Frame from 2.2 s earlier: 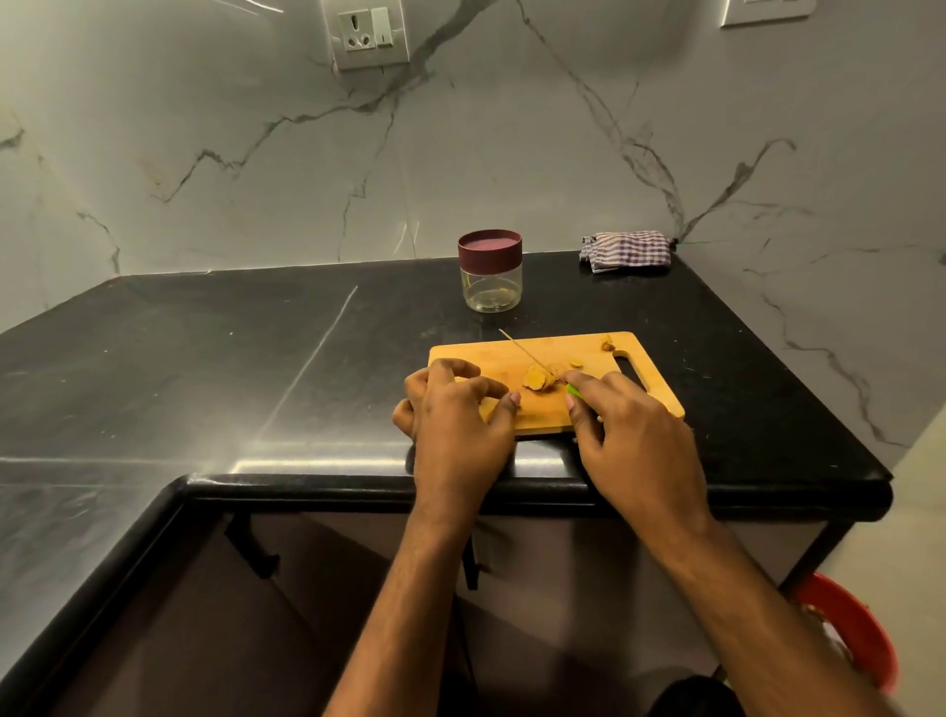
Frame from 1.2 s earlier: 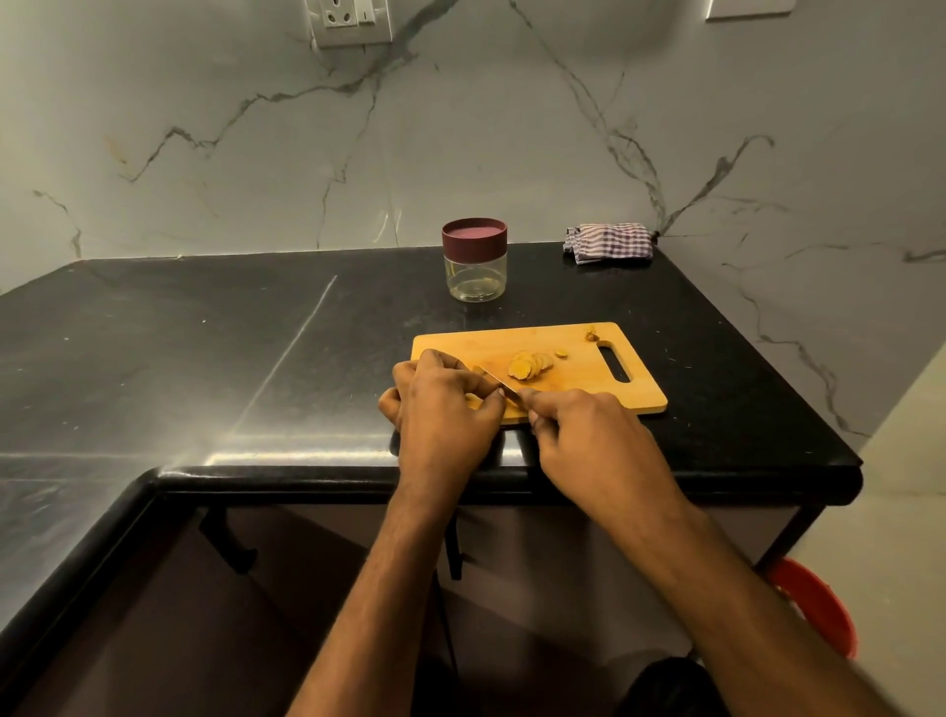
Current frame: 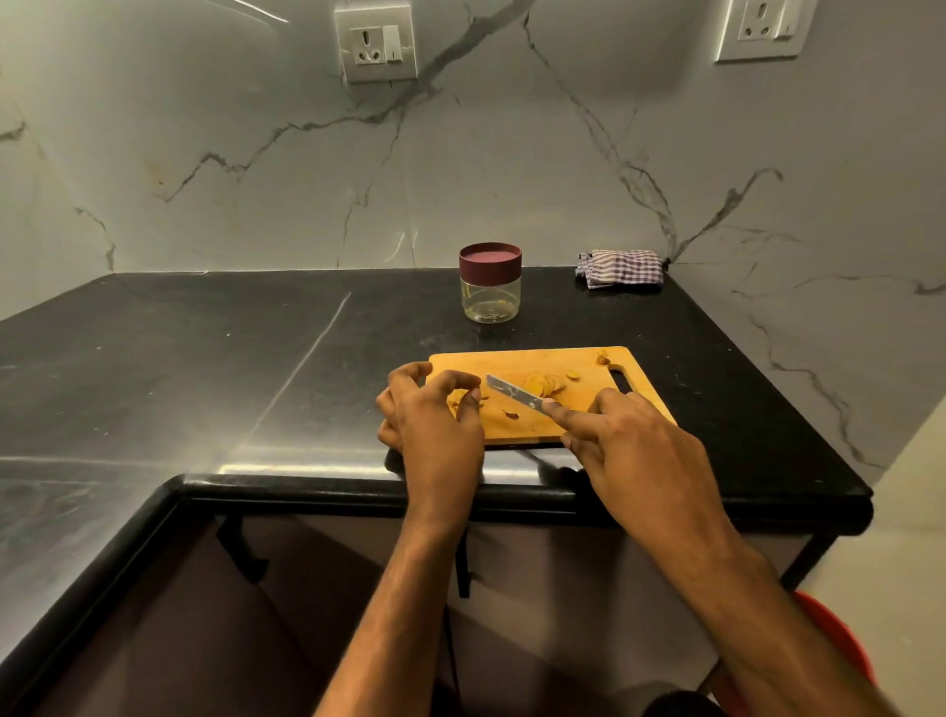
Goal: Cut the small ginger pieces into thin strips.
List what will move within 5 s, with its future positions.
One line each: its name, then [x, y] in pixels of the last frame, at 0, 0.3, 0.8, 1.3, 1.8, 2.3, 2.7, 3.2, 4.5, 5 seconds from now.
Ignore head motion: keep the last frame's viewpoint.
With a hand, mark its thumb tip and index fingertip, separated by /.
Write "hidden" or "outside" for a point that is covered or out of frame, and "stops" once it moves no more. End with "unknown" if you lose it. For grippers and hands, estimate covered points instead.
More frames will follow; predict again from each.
small knife with green handle: [541, 405] [551, 407] [552, 437] [543, 430] [550, 424] [561, 427] [554, 437] [555, 437] [520, 415] [558, 420]
left hand: [477, 390]/[480, 380] [489, 393]/[484, 386] [514, 404]/[502, 402] [515, 403]/[503, 404] [511, 399]/[501, 382] [495, 400]/[491, 392] [508, 405]/[502, 403] [512, 404]/[505, 405] [508, 388]/[497, 375] [479, 392]/[481, 386]
right hand: [564, 432]/[539, 385] [563, 427]/[552, 385] [561, 441]/[552, 411] [554, 435]/[543, 415] [561, 441]/[547, 398] [570, 433]/[561, 406] [565, 439]/[556, 411] [564, 441]/[553, 417] [543, 437]/[519, 388] [563, 429]/[558, 391]

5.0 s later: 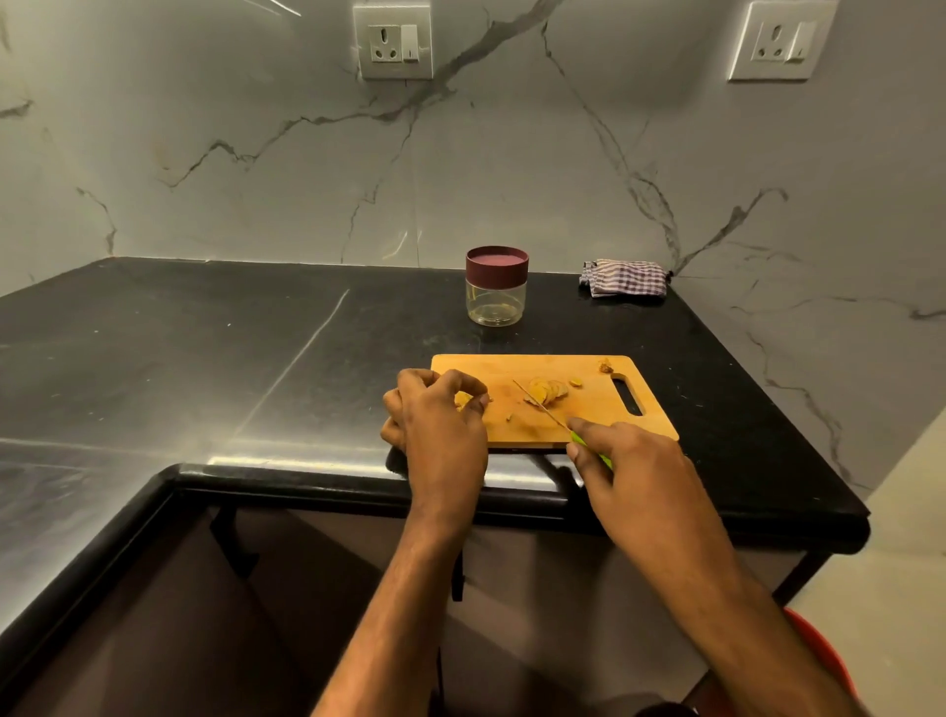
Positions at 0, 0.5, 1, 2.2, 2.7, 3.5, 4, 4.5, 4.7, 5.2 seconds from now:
small knife with green handle: [563, 426] [559, 431] [569, 416] [571, 415] [567, 407] [566, 416] [566, 425] [565, 426] stops
left hand: [484, 394]/[486, 388] [514, 404]/[501, 404] [507, 394]/[494, 379] [538, 411]/[522, 392] [535, 414]/[522, 383] [538, 415]/[519, 392] [535, 414]/[521, 386] stops
right hand: [568, 435]/[564, 397] [569, 429]/[563, 417] [578, 418]/[574, 394] [576, 425]/[572, 396] [574, 420]/[576, 387] [570, 429]/[566, 392] [589, 441]/[562, 393] [587, 437]/[557, 398] [581, 446]/[550, 407] [571, 445]/[550, 412]

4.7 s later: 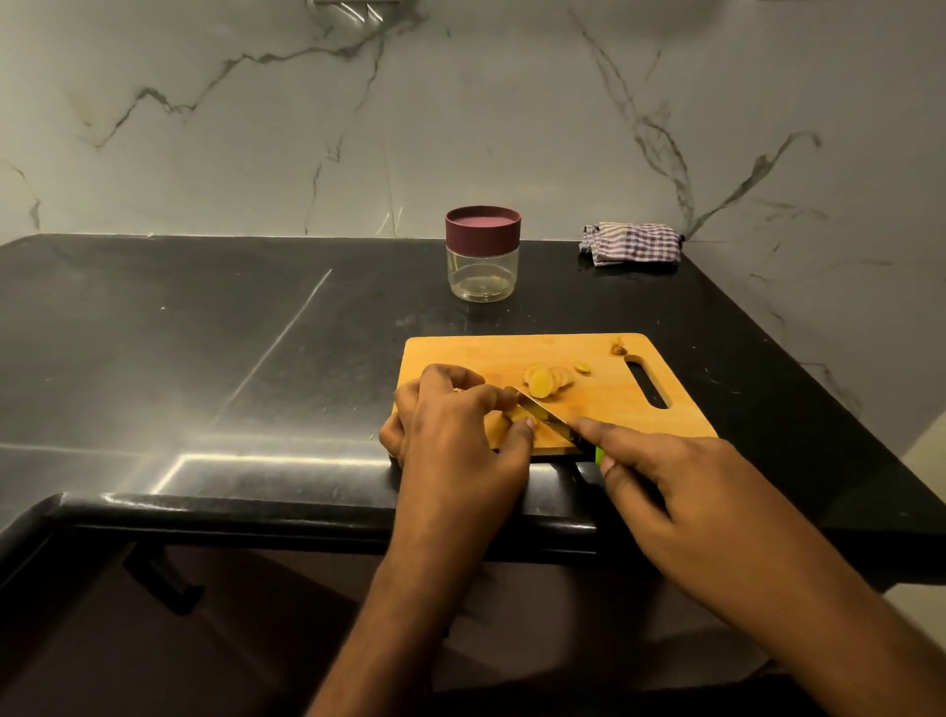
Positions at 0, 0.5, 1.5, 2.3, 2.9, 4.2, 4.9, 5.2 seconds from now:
small knife with green handle: [568, 432] [565, 434] [564, 413] [518, 408] [523, 404] [564, 411] [553, 418] [541, 406]
left hand: [530, 411]/[519, 389] [524, 407]/[514, 384] [530, 401]/[500, 350] [479, 350]/[472, 361] [476, 352]/[472, 360] [518, 398]/[510, 389] stops
right hand: [597, 456]/[554, 405] [584, 455]/[554, 410] [588, 445]/[555, 389] [571, 457]/[522, 407] [570, 450]/[525, 400] [583, 434]/[551, 394] [570, 436]/[537, 399] [555, 422]/[528, 385]

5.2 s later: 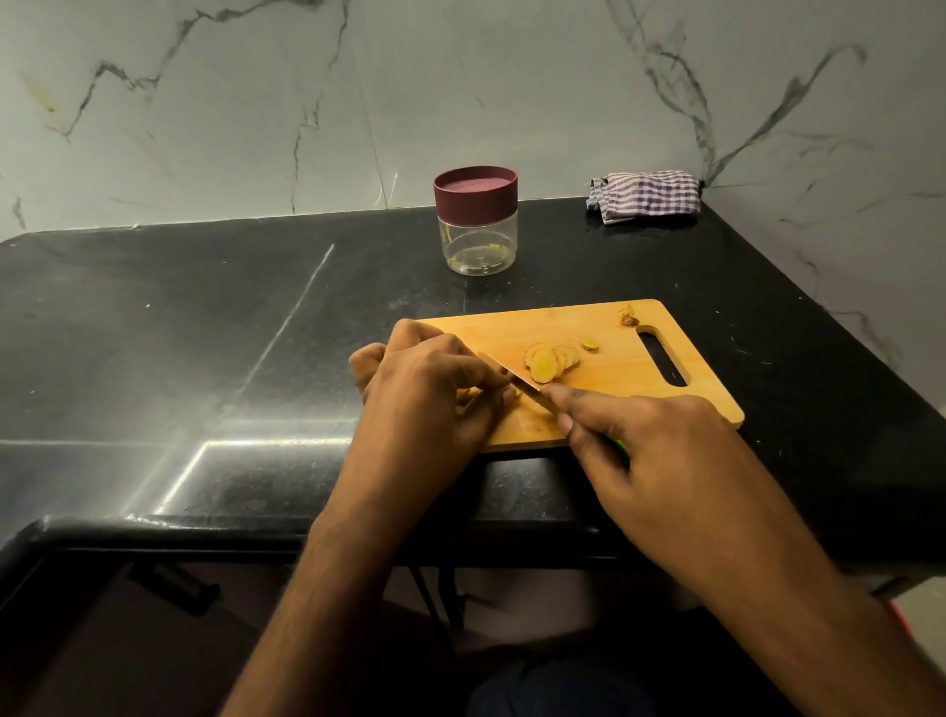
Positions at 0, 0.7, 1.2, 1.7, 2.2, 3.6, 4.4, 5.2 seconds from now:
small knife with green handle: [542, 399] [558, 407] [566, 423] [570, 396] [609, 383] [566, 376] stops
thin ginger slice: [513, 392] [514, 389] [518, 394] [514, 393] [556, 374] [516, 397] [518, 394] [527, 401]
left hand: [514, 389]/[510, 381] [518, 391]/[511, 378] [520, 392]/[513, 383] [521, 380]/[499, 378] [572, 382]/[543, 370] [525, 388]/[517, 374] [523, 386]/[511, 381] [551, 399]/[519, 387]
right hand: [558, 418]/[527, 375] [579, 435]/[542, 385] [584, 446]/[544, 404] [592, 434]/[558, 370] [603, 395]/[585, 348] [593, 417]/[573, 363] stops

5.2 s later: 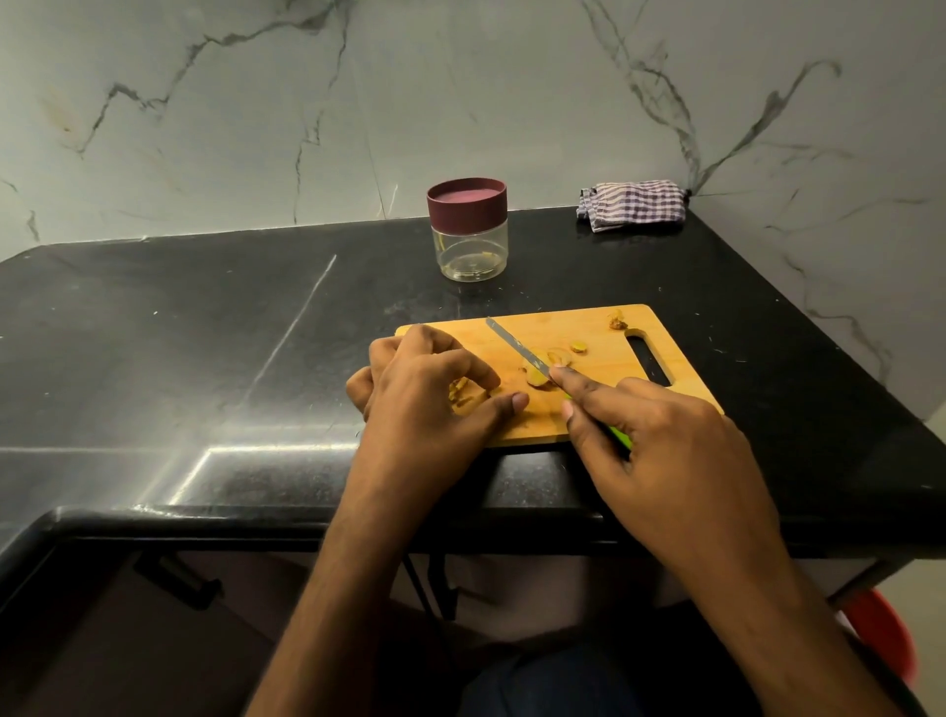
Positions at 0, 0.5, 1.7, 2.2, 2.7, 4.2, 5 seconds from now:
small knife with green handle: [547, 371] [548, 415] [533, 403] [557, 419] [531, 404] [554, 414] [550, 433]
left hand: [532, 395]/[504, 385] [520, 392]/[506, 384] [518, 387]/[511, 388] [516, 384]/[506, 374] [506, 365]/[509, 353] [515, 387]/[506, 382] [513, 387]/[504, 378]
right hand: [566, 405]/[552, 356] [558, 436]/[531, 385] [547, 412]/[522, 365] [565, 443]/[540, 378] [560, 458]/[535, 404] [566, 427]/[540, 380] [561, 446]/[534, 396]

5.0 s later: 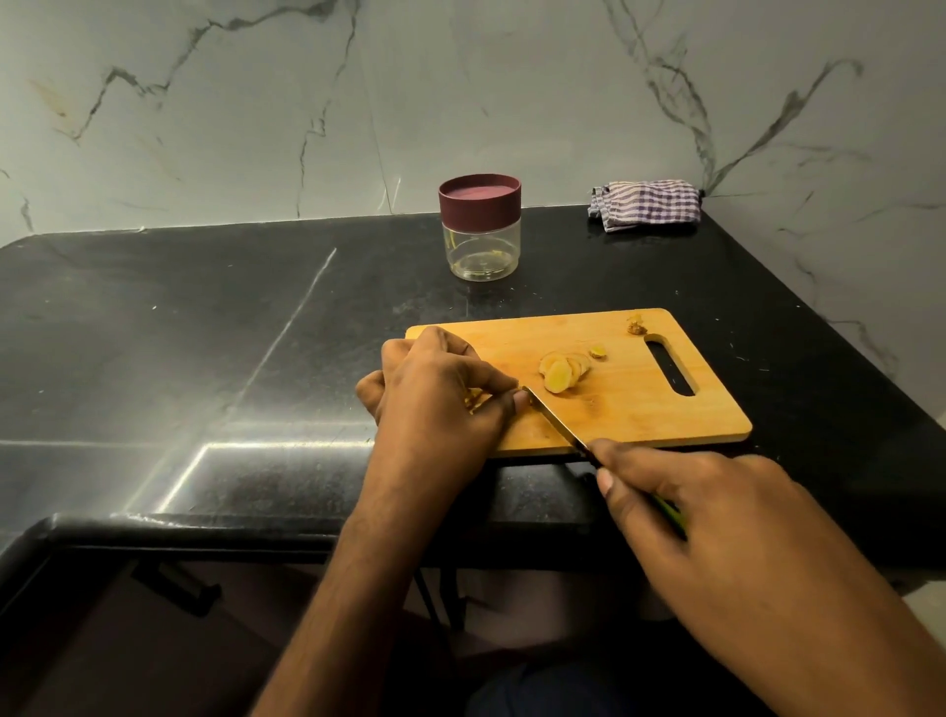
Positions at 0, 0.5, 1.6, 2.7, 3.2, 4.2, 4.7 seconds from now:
small knife with green handle: [579, 446] [587, 428] [575, 432] [604, 435] [590, 437] [571, 443] [557, 439]
thin ginger slice: [522, 396] [524, 392] [523, 398] [526, 399] [512, 414] [517, 407] [520, 406]
left hand: [531, 394]/[522, 384] [522, 378]/[511, 340] [523, 390]/[519, 384] [528, 387]/[516, 376] [485, 358]/[486, 357] [526, 392]/[517, 395] [520, 399]/[518, 394]
right hand: [593, 462]/[560, 407] [598, 460]/[574, 378] [582, 442]/[560, 392] [611, 453]/[594, 366] [595, 462]/[572, 371] [586, 451]/[565, 381] [566, 450]/[547, 383]

